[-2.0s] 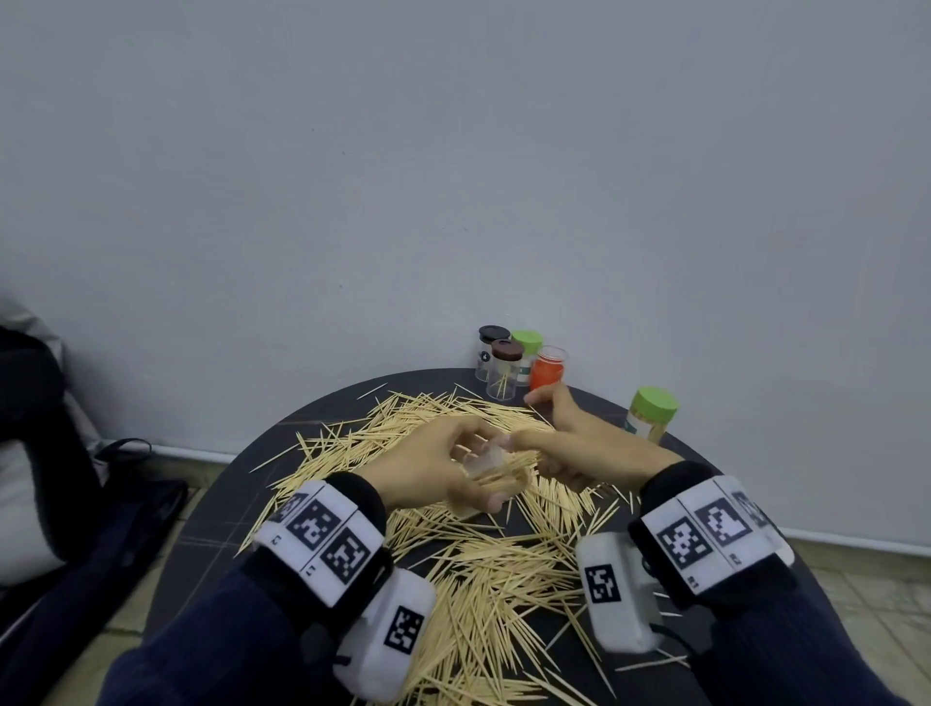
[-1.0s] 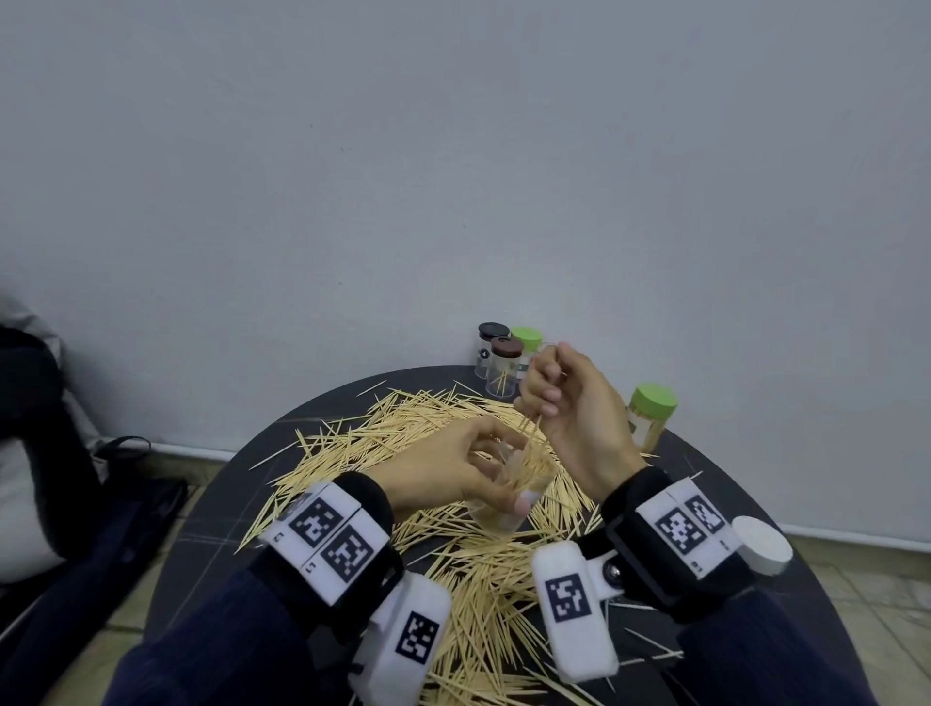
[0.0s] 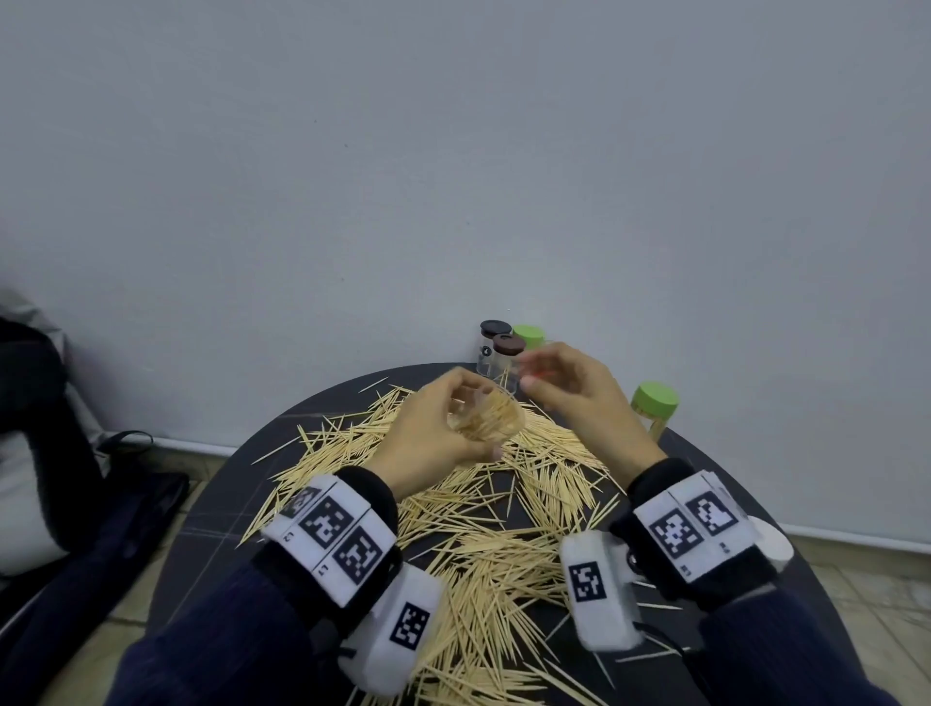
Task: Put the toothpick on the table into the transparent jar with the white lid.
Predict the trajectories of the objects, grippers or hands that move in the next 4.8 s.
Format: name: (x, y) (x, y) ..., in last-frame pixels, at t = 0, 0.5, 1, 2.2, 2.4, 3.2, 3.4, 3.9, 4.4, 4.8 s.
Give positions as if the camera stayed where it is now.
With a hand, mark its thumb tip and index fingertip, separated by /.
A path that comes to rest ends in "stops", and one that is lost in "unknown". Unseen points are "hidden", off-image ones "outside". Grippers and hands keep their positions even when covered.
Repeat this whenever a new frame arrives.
transparent toothpick jar with label: (484, 418) (467, 415) (457, 404) (468, 415) (465, 412) (515, 442) (516, 440) (499, 419) stops
bunch of wooden toothpicks: hidden hidden hidden (502, 480) (522, 448) (576, 350) (570, 363) (527, 373) (515, 393) (510, 403)
left hand: (508, 452)/(496, 386) (488, 451)/(483, 383) (479, 438)/(467, 376) (487, 451)/(475, 388) (489, 444)/(468, 382) (532, 469)/(526, 412) (536, 469)/(528, 410) (539, 435)/(516, 384) (526, 436)/(508, 383) (526, 441)/(511, 387)
right hand: (518, 379)/(512, 364) (485, 418)/(482, 415) (527, 562)/(505, 482) (506, 493)/(508, 496) (505, 451)/(513, 469) (571, 329)/(562, 342) (565, 334)/(556, 343) (521, 361)/(488, 362) (516, 365)/(488, 363) (526, 358)/(496, 382)

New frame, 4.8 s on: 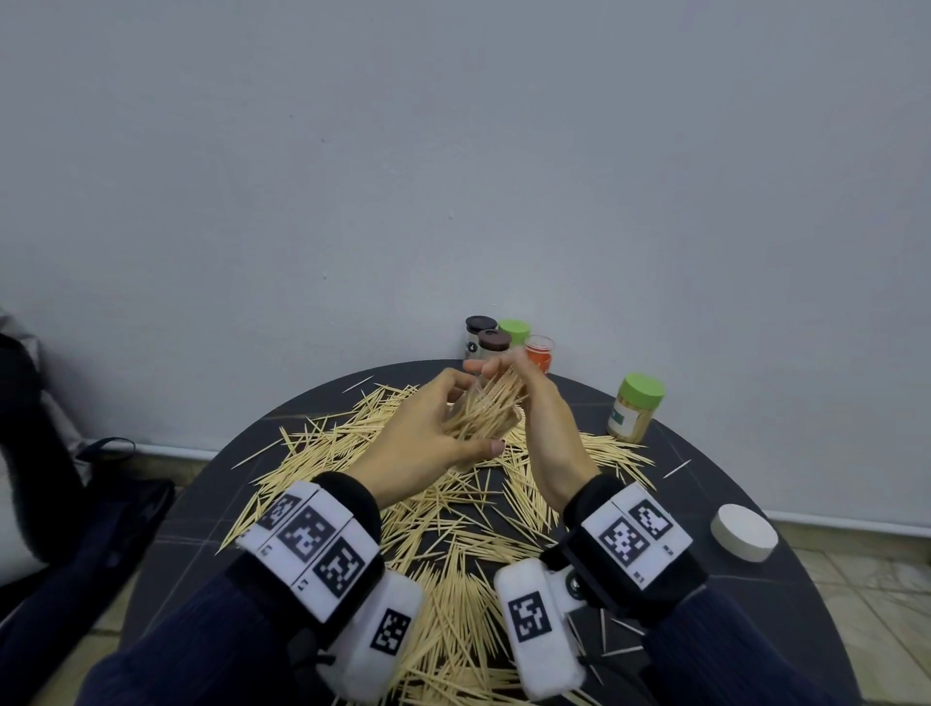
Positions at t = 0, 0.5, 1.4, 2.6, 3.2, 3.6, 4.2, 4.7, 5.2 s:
transparent toothpick jar with label: (479, 416) (475, 422) (452, 398) (454, 409) (461, 416) (461, 411) (447, 385) (456, 393) (456, 398)
left hand: (509, 438)/(492, 383) (504, 426)/(482, 380) (483, 426)/(465, 364) (477, 445)/(470, 379) (478, 452)/(477, 386) (483, 445)/(477, 378) (465, 418)/(453, 354) (473, 427)/(461, 364) (473, 431)/(464, 368)
right hand: (507, 353)/(477, 379) (498, 365)/(473, 366) (480, 388)/(473, 368) (475, 403)/(479, 394) (482, 402)/(485, 400) (496, 398)/(487, 387) (567, 471)/(556, 406) (546, 455)/(556, 438) (533, 449)/(554, 465)

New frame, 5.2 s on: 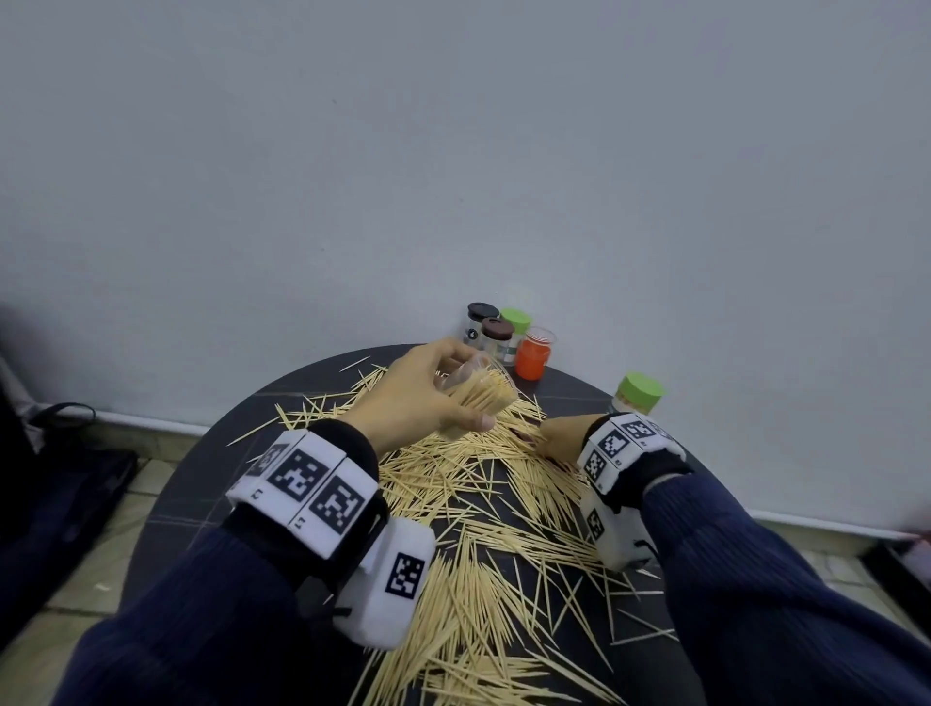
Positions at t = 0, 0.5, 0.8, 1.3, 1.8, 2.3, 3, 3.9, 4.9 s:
transparent toothpick jar with label: (479, 387) (475, 394) (479, 409) (482, 428) (496, 438) (482, 411) (490, 419) (486, 419) (466, 408)
bunch of wooden toothpicks: hidden (547, 437) (548, 407) (562, 337) (541, 363) (513, 365) (518, 393) (503, 397) hidden
left hand: (498, 422)/(486, 357) (497, 429)/(488, 363) (496, 446)/(491, 379) (488, 465)/(494, 399) (523, 461)/(506, 389) (516, 429)/(497, 368) (516, 451)/(506, 385) (513, 436)/(497, 385) (493, 429)/(475, 372)
right hand: (535, 440)/(553, 457) (534, 431)/(525, 443) (527, 403)/(532, 413) (549, 324)/(548, 327) (534, 343)/(525, 339) (500, 364)/(483, 354) (543, 342)/(509, 369) (536, 355)/(505, 332) (492, 389)/(484, 374)

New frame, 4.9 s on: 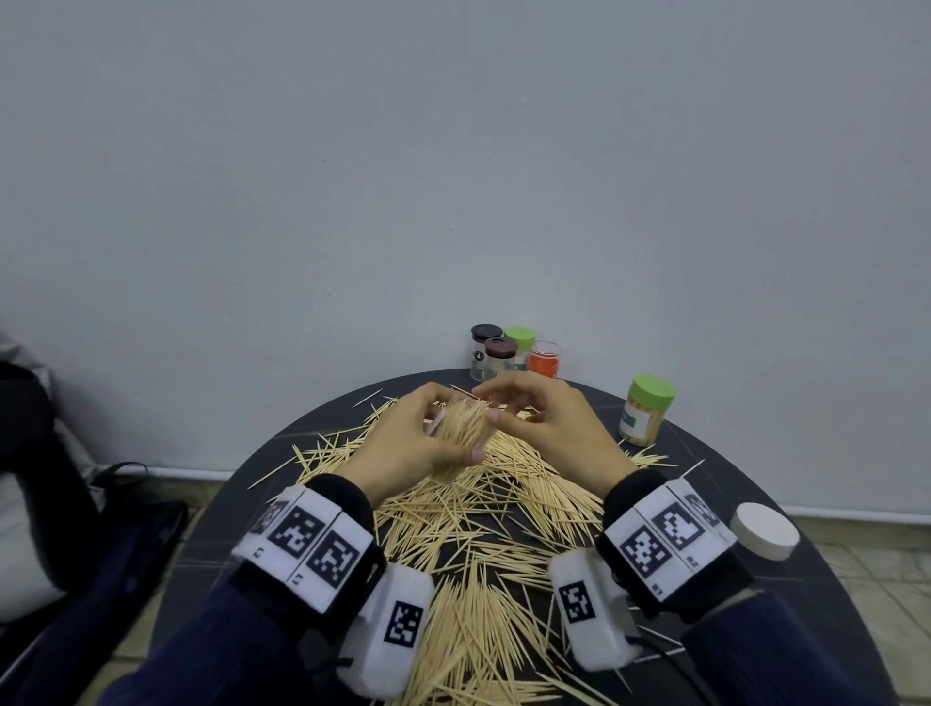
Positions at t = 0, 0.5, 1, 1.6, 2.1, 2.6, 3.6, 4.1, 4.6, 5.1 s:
transparent toothpick jar with label: (460, 429) (470, 436) (466, 432) (473, 439) (471, 438) (475, 446) (476, 431) (479, 435) stops
left hand: (487, 448)/(467, 393) (494, 470)/(486, 405) (488, 463)/(478, 397) (493, 471)/(489, 406) (492, 469)/(486, 404) (495, 478)/(492, 411) (495, 464)/(490, 400) (498, 469)/(495, 404) stops
right hand: (480, 409)/(470, 394) (481, 432)/(479, 424) (483, 425)/(489, 427) (481, 415)/(495, 427) (471, 417)/(484, 427) (480, 420)/(475, 431) (516, 515)/(556, 469) unknown

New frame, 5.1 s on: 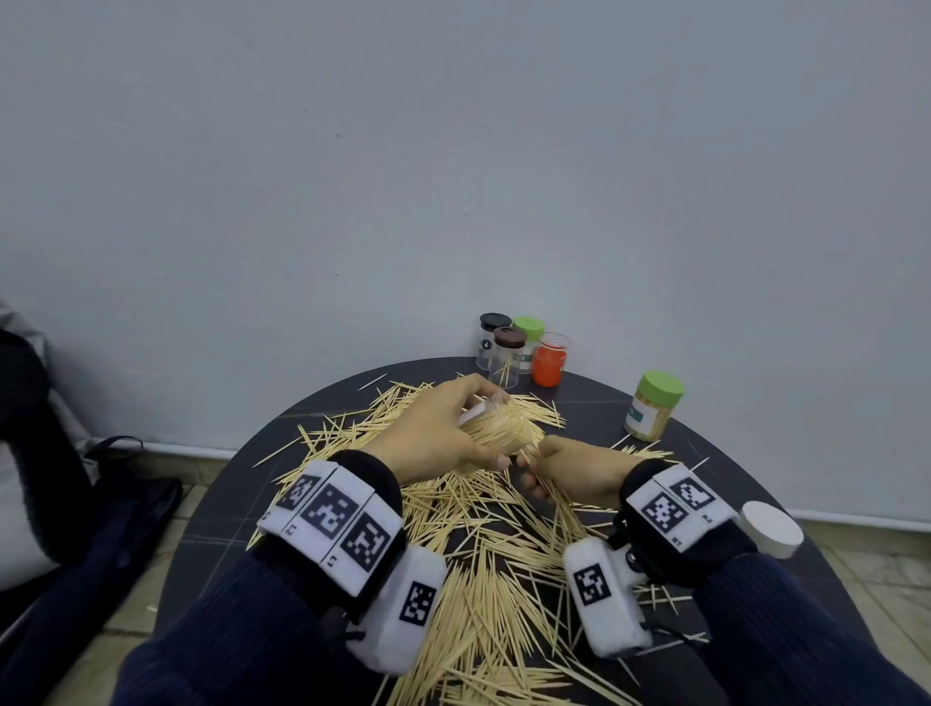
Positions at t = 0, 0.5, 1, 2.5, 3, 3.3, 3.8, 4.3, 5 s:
transparent toothpick jar with label: (496, 425) (492, 432) (489, 467) (496, 441) (490, 439) (469, 419) (463, 413) (462, 407) (459, 382)
bunch of wooden toothpicks: (550, 488) (549, 433) (573, 365) (505, 417) hidden hidden hidden hidden hidden
left hand: (512, 460)/(511, 396) (507, 468)/(504, 400) (517, 497)/(497, 446) (531, 455)/(516, 402) (525, 458)/(512, 397) (507, 427)/(478, 398) (498, 430)/(470, 393) (480, 449)/(472, 378) (479, 417)/(465, 361)
right hand: (528, 462)/(518, 469) (533, 425)/(518, 416) (558, 357)/(553, 341) (519, 369)/(497, 380) (505, 385)/(468, 387) (515, 372)/(471, 359) (507, 376)/(466, 363) (505, 438)/(499, 410) (494, 440)/(510, 392)

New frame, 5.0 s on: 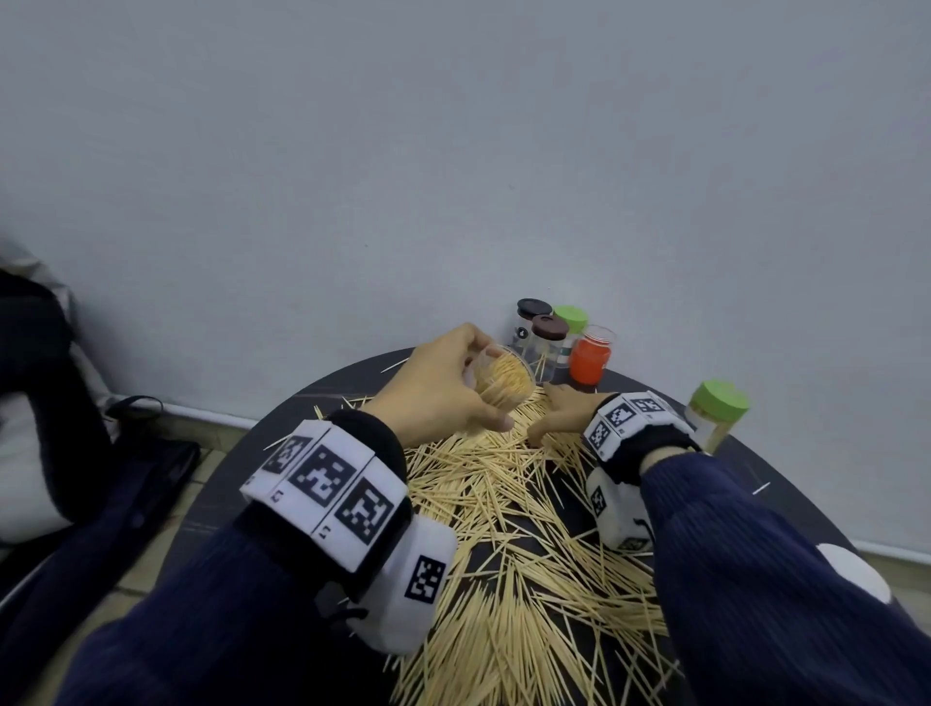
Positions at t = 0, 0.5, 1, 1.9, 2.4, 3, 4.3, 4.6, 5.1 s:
transparent toothpick jar with label: (499, 378) (510, 396) (504, 406) (533, 444) (544, 457) (549, 432) (522, 409) (506, 396) (497, 382)
bunch of wooden toothpicks: hidden hidden (563, 455) (615, 429) (634, 370) (589, 385) hidden hidden hidden
left hand: (520, 422)/(507, 354) (527, 442)/(517, 369) (520, 457)/(514, 380) (563, 492)/(546, 420) (585, 490)/(558, 436) (590, 465)/(578, 373) (565, 415)/(536, 374) (545, 404)/(517, 360) (533, 416)/(504, 355)
right hand: (526, 440)/(546, 387) (533, 443)/(544, 427) (543, 438)/(550, 446) (604, 405)/(604, 398) (642, 324)/(646, 318) (590, 351)/(556, 357) (568, 357)/(522, 358) (553, 367)/(521, 345) (541, 382)/(523, 332)

